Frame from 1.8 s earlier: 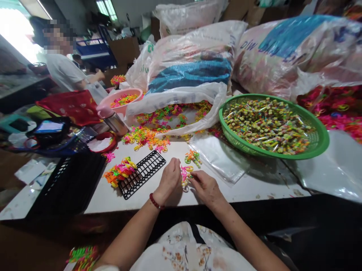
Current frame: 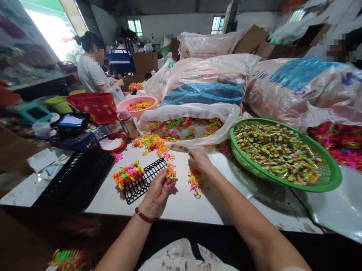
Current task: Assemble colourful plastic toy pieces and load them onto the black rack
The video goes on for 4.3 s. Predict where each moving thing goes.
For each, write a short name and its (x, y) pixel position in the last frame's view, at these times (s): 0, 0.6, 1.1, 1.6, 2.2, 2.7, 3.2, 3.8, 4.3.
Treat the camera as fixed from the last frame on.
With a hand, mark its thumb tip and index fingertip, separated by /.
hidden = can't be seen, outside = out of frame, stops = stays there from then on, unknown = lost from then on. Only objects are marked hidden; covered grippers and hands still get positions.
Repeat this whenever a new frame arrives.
orange toy bicycle: (171, 173) (168, 178) (185, 192) (179, 197) (180, 195) (182, 197) (183, 198) (179, 200) (165, 177)
left hand: (169, 170)/(169, 171) (169, 179)/(167, 170) (179, 189)/(178, 185) (180, 186)/(176, 185) (181, 182)/(178, 186) (182, 184)/(180, 187) (183, 186)/(181, 189) (178, 186)/(178, 191) (138, 167)/(144, 158)
right hand: (192, 155)/(189, 157) (186, 173)/(186, 170) (193, 193)/(192, 190) (187, 201)/(186, 191) (184, 196)/(182, 199) (186, 196)/(185, 205) (186, 197)/(190, 209) (180, 203)/(182, 212) (165, 181)/(164, 185)

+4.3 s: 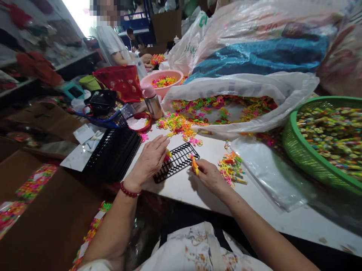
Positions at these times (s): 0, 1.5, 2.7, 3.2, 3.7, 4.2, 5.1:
pink toy bicycle with yellow wheels: hidden hidden (228, 179) (228, 179) (191, 153) (183, 158) hidden
orange toy bicycle: (195, 165) (172, 154) hidden hidden hidden hidden hidden
left hand: (166, 151)/(172, 143) (170, 158)/(173, 146) (180, 168)/(183, 152) (179, 167)/(185, 153) (179, 166)/(185, 155) (181, 170)/(184, 147) (186, 161)/(191, 151)
right hand: (194, 169)/(192, 173) (225, 167)/(220, 163) (179, 165)/(177, 159) (242, 182)/(237, 181) (187, 157)/(187, 158) (185, 161)/(181, 158) (238, 165)/(238, 167)

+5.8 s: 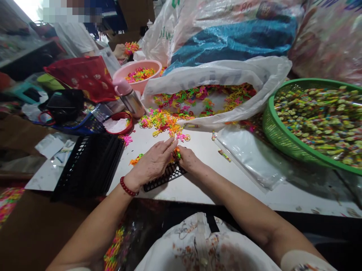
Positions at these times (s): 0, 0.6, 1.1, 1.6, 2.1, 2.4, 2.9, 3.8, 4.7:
pink toy bicycle: (183, 137) (183, 137) (183, 137) (193, 148) (192, 167) (198, 169) (201, 169) (208, 167) (221, 168)
wrapped candy stick: (225, 156) hidden hidden (203, 157) (204, 167) (208, 170) (214, 174) (216, 170) hidden
left hand: (169, 157)/(179, 142) (177, 163)/(178, 150) (165, 153)/(166, 139) (191, 155)/(188, 154) (190, 159)/(189, 166) (195, 161)/(194, 168) (195, 161)/(195, 169) unknown
right hand: (178, 157)/(174, 154) (205, 154)/(202, 152) (198, 141)/(196, 135) (193, 156)/(195, 153) (200, 170)/(198, 163) (202, 171)/(201, 169) (206, 171)/(205, 169) (215, 173)/(211, 171) (207, 143)/(206, 141)

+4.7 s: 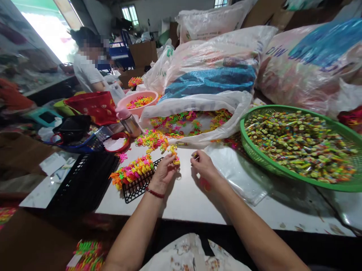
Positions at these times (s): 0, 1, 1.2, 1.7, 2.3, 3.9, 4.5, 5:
orange and pink toy bicycle: (174, 157) (188, 178) (191, 182) (190, 183) (190, 185) (192, 167) stops
yellow-green toy bicycle: hidden hidden hidden hidden hidden hidden (170, 147) (181, 174)
handful of wrapped candy sticks: hidden hidden hidden hidden hidden hidden (203, 155) (212, 172)
left hand: (178, 157)/(175, 157) (189, 174)/(187, 173) (191, 176)/(188, 179) (189, 175)/(187, 181) (191, 175)/(189, 182) unknown
right hand: (192, 159)/(192, 157) (195, 180)/(192, 176) (195, 180)/(193, 177) (195, 181)/(192, 180) (195, 184)/(192, 185) (184, 152)/(183, 146) (196, 152)/(196, 155) (200, 170)/(203, 174)

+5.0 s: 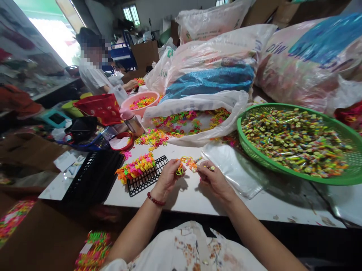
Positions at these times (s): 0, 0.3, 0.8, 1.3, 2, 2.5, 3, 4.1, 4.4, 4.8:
yellow-green toy bicycle: (180, 170) (184, 176) (188, 176) (189, 177) (205, 179) (206, 176) (206, 172) (206, 172) hidden hidden
tangled bunch of colourful toy pieces: hidden hidden hidden hidden hidden hidden hidden (174, 152) (179, 163) (187, 173)
handful of wrapped candy sticks: (208, 168) (206, 175) (208, 178) (207, 182) hidden hidden (210, 179) (202, 183) (201, 181) (199, 181)
left hand: (183, 161)/(180, 164) (184, 164)/(184, 167) (188, 165)/(187, 170) (188, 166)/(187, 172) (182, 148)/(180, 151) (168, 127)/(165, 128) unknown
right hand: (197, 166)/(201, 170) (194, 171)/(192, 170) (195, 175)/(195, 173) (195, 178)/(194, 177) (209, 173)/(206, 166) unknown

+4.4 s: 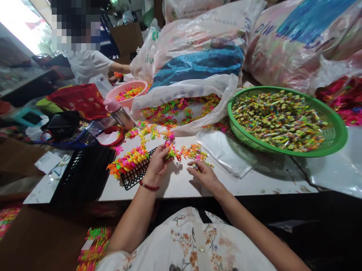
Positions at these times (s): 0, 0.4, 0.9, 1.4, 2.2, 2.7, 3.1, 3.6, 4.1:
tangled bunch of colourful toy pieces: (173, 152) (181, 161) (184, 165) (186, 167) (193, 176) (198, 176) (199, 174) (199, 168) (201, 167)
handful of wrapped candy sticks: (195, 167) (193, 167) (195, 171) (199, 167) hidden hidden (206, 161) (209, 158) (212, 159)
left hand: (171, 147)/(169, 147) (177, 158)/(175, 153) (183, 166)/(181, 160) (185, 165)/(183, 156) (192, 177)/(188, 173) (198, 183)/(192, 178) (199, 183)/(195, 178) (198, 177)/(198, 176) (198, 176)/(198, 175)
right hand: (188, 168)/(188, 166) (188, 167)/(189, 171) (192, 171)/(192, 173) (193, 172)/(193, 171) (199, 164)/(197, 162) (197, 163)/(195, 164) (198, 162)/(197, 163) (203, 158)/(201, 159) (206, 158)/(204, 157)

